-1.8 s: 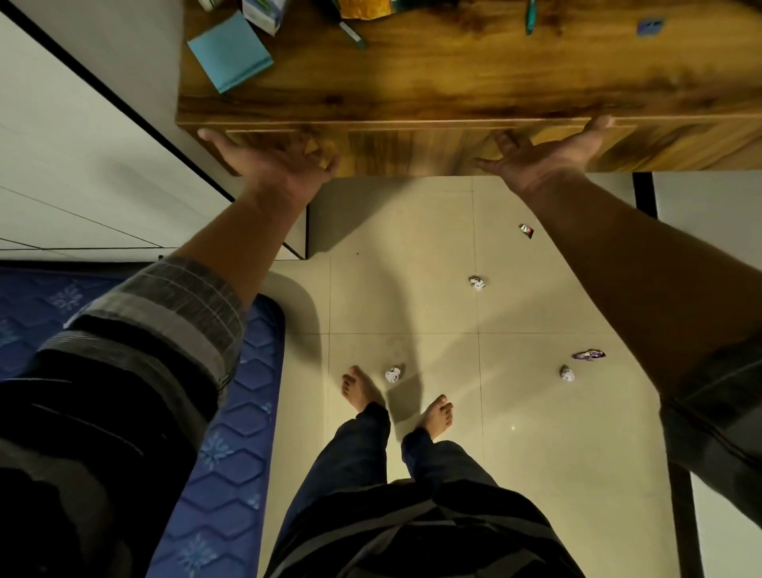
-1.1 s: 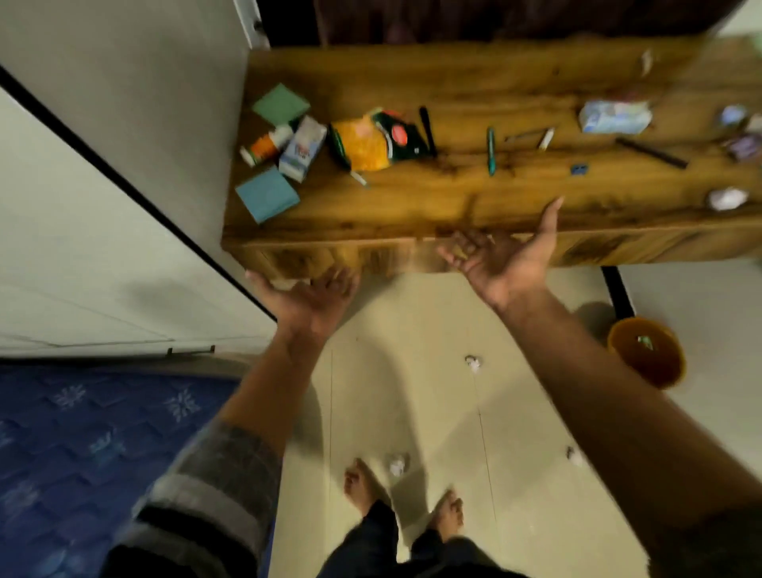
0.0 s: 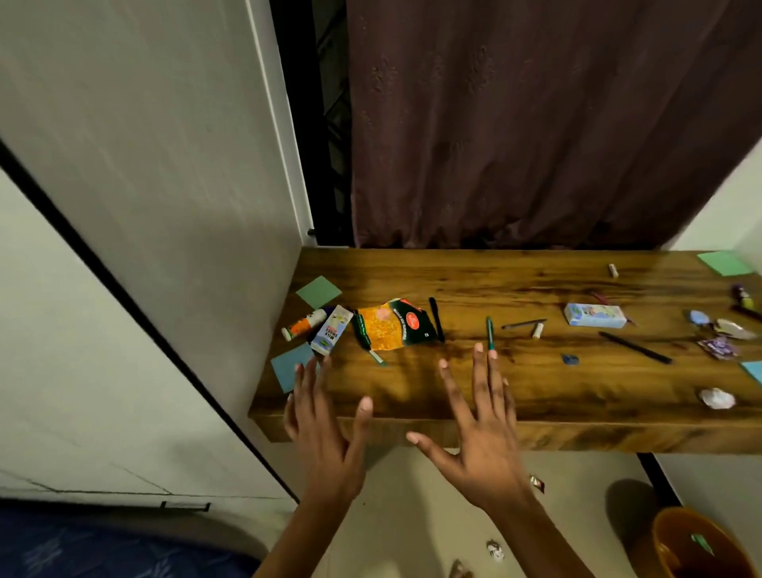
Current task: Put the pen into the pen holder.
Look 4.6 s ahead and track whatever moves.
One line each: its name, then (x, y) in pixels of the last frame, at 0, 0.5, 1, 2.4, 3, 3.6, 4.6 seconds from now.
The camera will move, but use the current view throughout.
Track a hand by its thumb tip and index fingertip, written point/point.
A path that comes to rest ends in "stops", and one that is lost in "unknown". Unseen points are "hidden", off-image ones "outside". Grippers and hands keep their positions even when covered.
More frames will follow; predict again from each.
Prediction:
dark blue capped pen: hidden hidden hidden (341, 315) (324, 332) (344, 306) (558, 344)
left hand: (364, 401)/(326, 359) (412, 380)/(369, 347) (354, 332)/(327, 318) (337, 343)/(323, 315) (328, 334)/(305, 319) (313, 310)/(297, 308) (460, 310)/(433, 316)
right hand: (415, 431)/(452, 360) (437, 399)/(453, 348) (398, 333)/(418, 299) (353, 303)/(371, 287) (330, 323)/(327, 325) (352, 304)/(347, 299) (556, 348)/(562, 342)

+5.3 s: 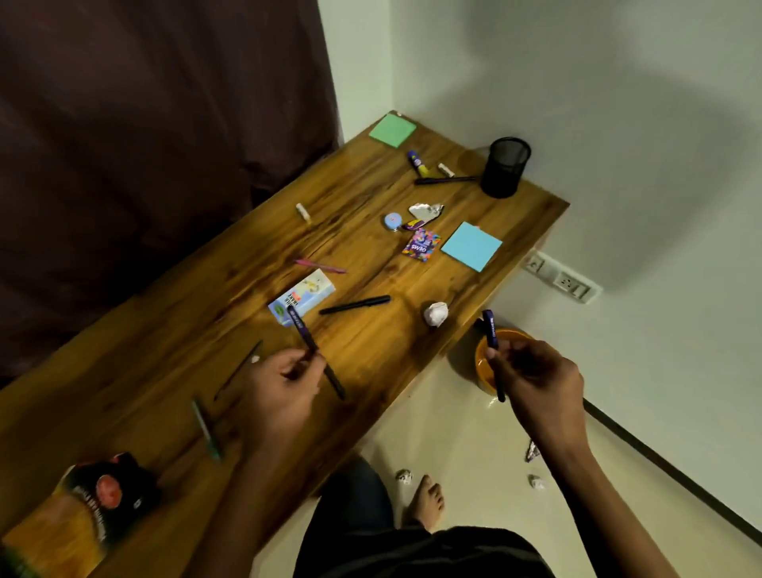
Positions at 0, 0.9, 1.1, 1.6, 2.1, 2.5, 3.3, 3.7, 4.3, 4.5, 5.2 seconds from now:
dark blue capped pen: (494, 355) (554, 141) (561, 116) (533, 132) hidden hidden hidden hidden hidden hidden hidden
dark blue capped pen: (316, 352) (484, 141) (492, 125) (489, 135) hidden hidden hidden hidden hidden hidden hidden
black pen: (355, 305) (355, 305) (355, 305) (355, 305) (355, 305) (355, 305) (355, 305) (341, 308) (339, 316) (326, 319) (279, 307)
left hand: (321, 355)/(319, 371) (492, 142)/(489, 153) (502, 126)/(497, 137) (501, 136)/(496, 149) (496, 135)/(470, 141) (437, 157)/(429, 159) (330, 304)/(335, 306) (347, 323)/(347, 320) (333, 322)/(332, 308) (321, 322)/(317, 314) (285, 309)/(280, 307)
right hand: (492, 351)/(498, 353) (557, 134)/(559, 137) (562, 105)/(568, 108) (534, 124)/(539, 127) (521, 147)/(531, 136) (515, 140)/(520, 122) (366, 206)/(363, 203) (343, 301)/(337, 293) (334, 309)/(333, 301) (319, 311)/(317, 303) (294, 263)/(305, 261)

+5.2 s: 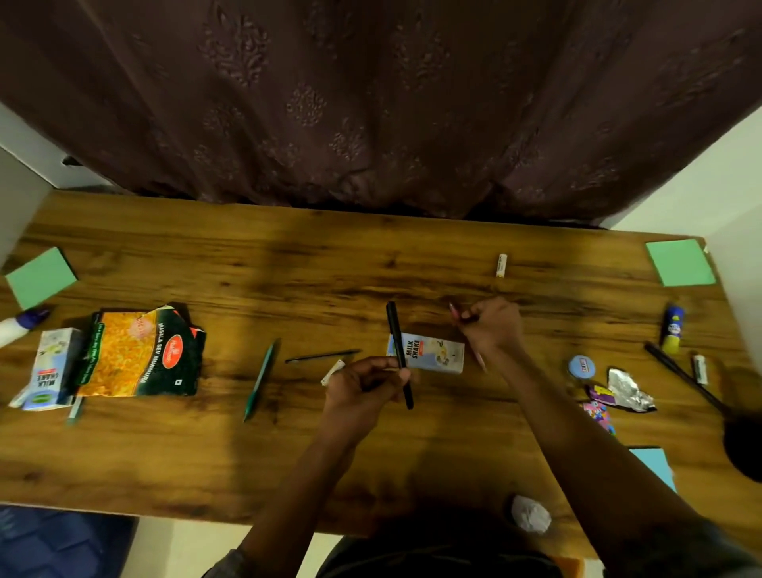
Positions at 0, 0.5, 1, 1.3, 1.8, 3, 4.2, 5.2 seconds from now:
black pen: (400, 354) (491, 360) (714, 399) outside outside hidden hidden hidden
pink pen: (468, 336) (593, 340) outside outside hidden hidden hidden hidden
thin dark pencil: (323, 355) (323, 355) (323, 355) (323, 355) (323, 355) (323, 355) (319, 354) (374, 351)
left hand: (403, 379)/(400, 367) (505, 387)/(499, 374) (751, 436)/(746, 420) outside outside (581, 387)/(573, 378) (245, 400)/(227, 395) (265, 385)/(282, 391)
right hand: (449, 315)/(461, 322) (604, 325)/(608, 313) outside outside outside (720, 379)/(708, 363) (321, 361)/(328, 357) (369, 358)/(368, 350)

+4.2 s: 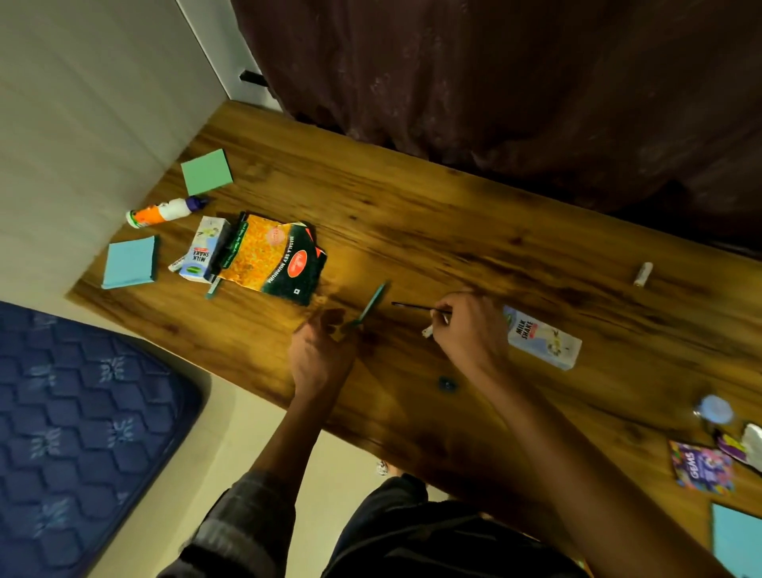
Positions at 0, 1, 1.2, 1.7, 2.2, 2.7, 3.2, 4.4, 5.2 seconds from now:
green pen: (368, 309) (385, 316) (455, 322) outside outside outside outside stops
thin dark pencil: (421, 307) (481, 319) (543, 340) outside outside hidden hidden hidden hidden
left hand: (357, 324)/(340, 315) (380, 315)/(392, 326) (448, 334)/(451, 335) outside outside outside outside (416, 435)/(388, 402) (162, 315)/(180, 308)
right hand: (434, 311)/(440, 310) (491, 321)/(490, 312) (572, 349)/(575, 343) outside outside outside outside (754, 468)/(705, 399) (316, 354)/(339, 317)

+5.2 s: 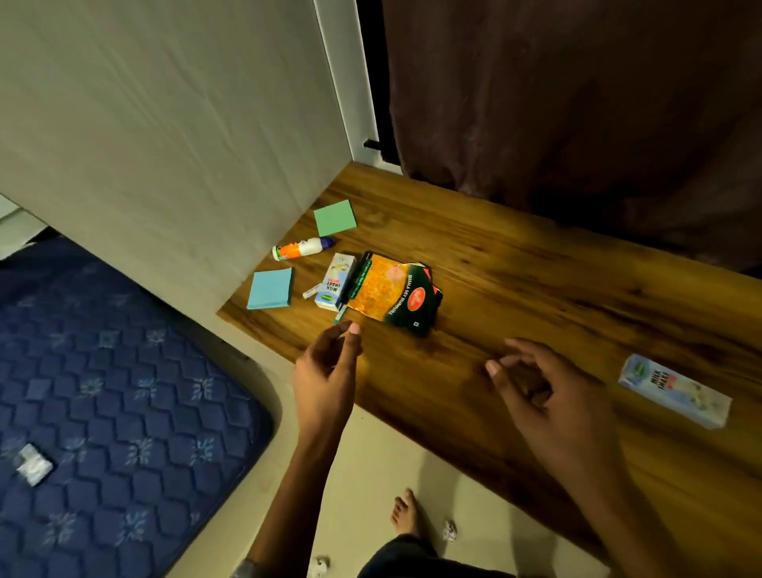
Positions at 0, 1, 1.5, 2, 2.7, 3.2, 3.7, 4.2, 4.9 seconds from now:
left hand: (352, 326)/(352, 324) (640, 400)/(632, 386) outside outside outside outside outside outside outside
right hand: (492, 371)/(504, 342) outside outside outside outside outside outside outside outside

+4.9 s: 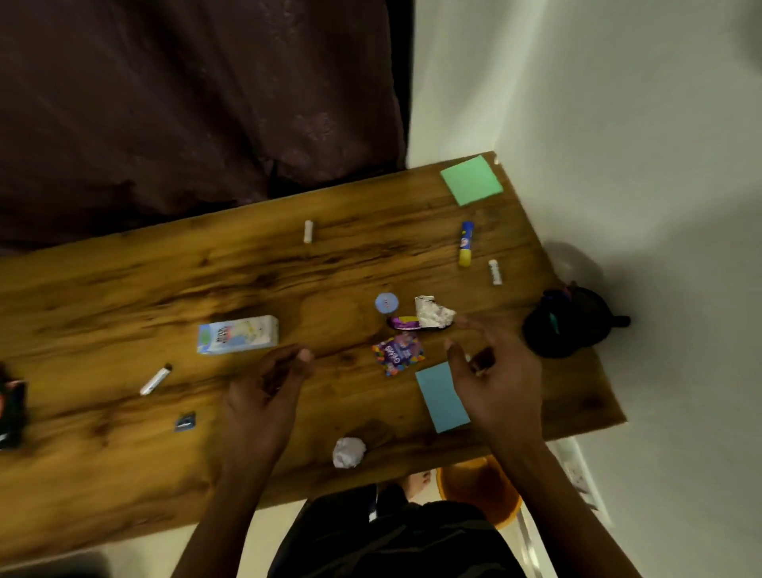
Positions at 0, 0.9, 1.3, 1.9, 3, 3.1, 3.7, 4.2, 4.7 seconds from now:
small blue sharpener: (185, 421) (185, 421) (185, 421) (144, 437) outside outside (60, 448) (349, 460) (516, 464)
slim teal paper cutter: outside outside outside outside outside outside outside (269, 451) (444, 400)
left hand: (301, 353)/(304, 349) (35, 533)/(53, 519) outside outside outside outside outside (251, 500)/(268, 488) (453, 441)/(462, 437)
right hand: (448, 346)/(459, 319) (176, 460)/(187, 424) (150, 465)/(163, 423) (111, 468)/(101, 453) outside outside (5, 480)/(8, 436) (326, 502)/(335, 469) (508, 490)/(535, 458)

